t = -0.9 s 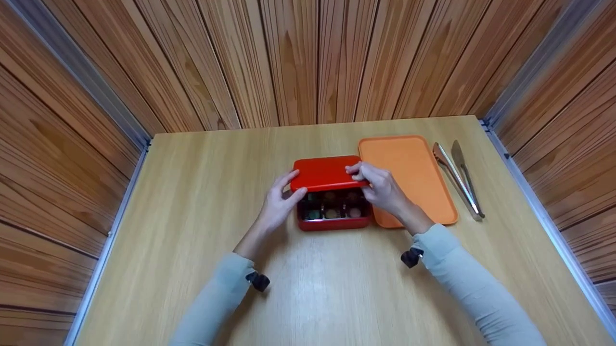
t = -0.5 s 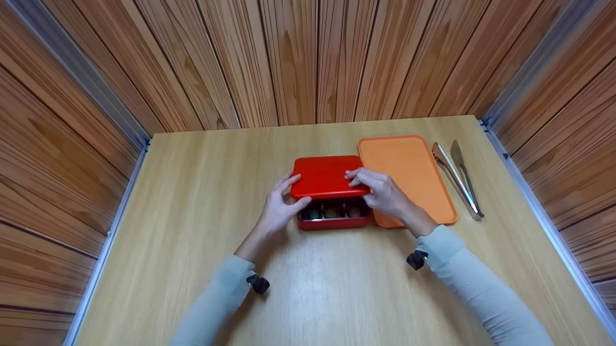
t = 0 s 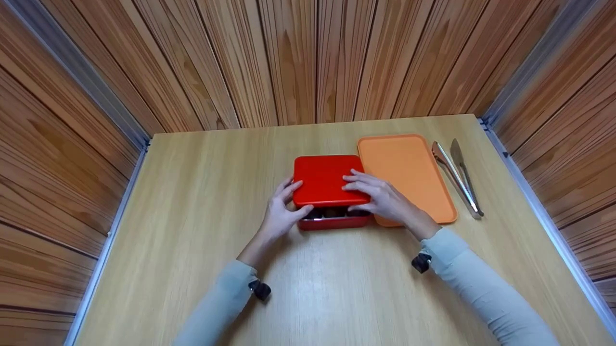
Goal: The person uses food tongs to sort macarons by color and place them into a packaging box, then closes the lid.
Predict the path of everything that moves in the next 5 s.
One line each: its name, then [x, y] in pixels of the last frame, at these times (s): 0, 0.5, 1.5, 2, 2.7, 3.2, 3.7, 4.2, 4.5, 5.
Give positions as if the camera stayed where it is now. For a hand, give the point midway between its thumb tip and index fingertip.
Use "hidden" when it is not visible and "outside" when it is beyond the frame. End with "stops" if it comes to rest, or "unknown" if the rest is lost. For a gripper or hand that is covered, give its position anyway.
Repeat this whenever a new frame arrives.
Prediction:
left hand: [312, 193] [311, 195] [311, 196] [312, 199] [304, 183] [313, 182] [314, 184] [314, 173] stops
right hand: [350, 201] [353, 203] [361, 177] [360, 178] [354, 177] [345, 178] [344, 178] [346, 167] stops

